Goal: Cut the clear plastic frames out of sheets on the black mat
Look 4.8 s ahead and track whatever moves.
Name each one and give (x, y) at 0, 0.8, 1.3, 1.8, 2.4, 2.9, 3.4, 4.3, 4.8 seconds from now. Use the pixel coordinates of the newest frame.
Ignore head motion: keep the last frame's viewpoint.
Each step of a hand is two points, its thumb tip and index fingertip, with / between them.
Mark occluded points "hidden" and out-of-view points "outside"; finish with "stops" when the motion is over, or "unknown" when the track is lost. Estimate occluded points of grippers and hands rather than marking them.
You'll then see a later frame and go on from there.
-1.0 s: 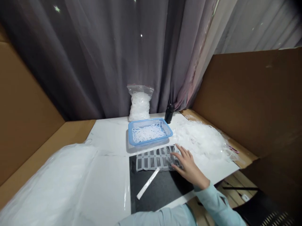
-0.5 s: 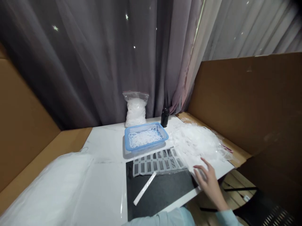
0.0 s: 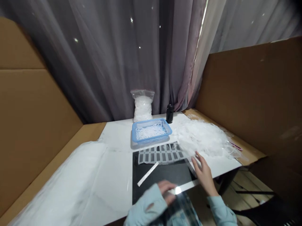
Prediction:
white flat-handled craft knife: (148, 174) (163, 174) (162, 144) (157, 138) (163, 143) (154, 148) (153, 151) (153, 152) (154, 159)
left hand: (169, 196)/(172, 187) (151, 177)/(154, 182) (141, 154)/(139, 155) unknown
right hand: (193, 160)/(195, 152) (160, 172)/(155, 167) (156, 145)/(153, 144) (150, 145)/(146, 145) (152, 147)/(150, 146) (144, 156)/(140, 156) (143, 159)/(139, 160) (143, 160)/(140, 161) (142, 164)/(136, 164)

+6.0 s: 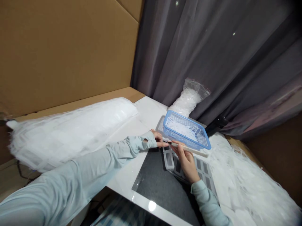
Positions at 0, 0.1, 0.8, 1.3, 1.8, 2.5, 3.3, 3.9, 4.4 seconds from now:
white flat-handled craft knife: (189, 149) (190, 147) (203, 149) (180, 151) (191, 149) (205, 157) (177, 159) (177, 159) (173, 169)
clear plastic sheet of rectangular frames: (186, 164) (183, 164) (179, 161) (180, 163) (182, 162) (180, 161) (181, 164) stops
left hand: (168, 146)/(159, 147) (168, 146)/(159, 145) (163, 143)/(158, 143) (163, 143)/(158, 143) (163, 143)/(158, 143) (160, 144)/(157, 143) (155, 158)/(152, 148) (156, 162)/(151, 147) (154, 161)/(150, 148)
right hand: (179, 146)/(172, 142) (183, 144)/(175, 140) (193, 143)/(186, 138) (171, 149)/(165, 145) (184, 144)/(178, 141) (199, 145)/(195, 137) (165, 158)/(158, 157) (165, 158)/(158, 156) (160, 163)/(152, 158)

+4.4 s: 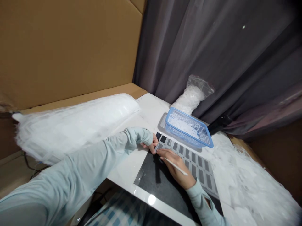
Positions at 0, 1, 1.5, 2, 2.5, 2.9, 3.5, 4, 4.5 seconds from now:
white flat-handled craft knife: (175, 165) (179, 157) (178, 159) (203, 151) (192, 151) (184, 149) (181, 154) (219, 155) (189, 153)
left hand: (156, 157)/(152, 144) (161, 151)/(155, 151) unknown
right hand: (162, 159)/(154, 154) (168, 154)/(160, 150) (166, 153)/(159, 150) (193, 143)/(188, 139) (180, 146)/(175, 142) (174, 148)/(169, 143) (175, 147)/(168, 143) (208, 143)/(204, 137) (176, 152)/(171, 152)

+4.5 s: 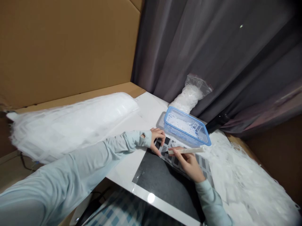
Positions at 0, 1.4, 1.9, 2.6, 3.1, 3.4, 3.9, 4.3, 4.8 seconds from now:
white flat-handled craft knife: (187, 151) (178, 162) (200, 148) (188, 149) (188, 149) (188, 149) (186, 150) (186, 150) (210, 146)
left hand: (160, 156)/(161, 146) (157, 156)/(161, 145) (157, 156)/(160, 145) (163, 153)/(168, 147) stops
right hand: (174, 151)/(169, 150) (166, 158)/(158, 155) (193, 143)/(189, 140) (177, 147)/(172, 144) (177, 146)/(172, 145) (178, 147)/(172, 144) (177, 147)/(171, 145) (177, 147)/(171, 145) (200, 143)/(196, 143)

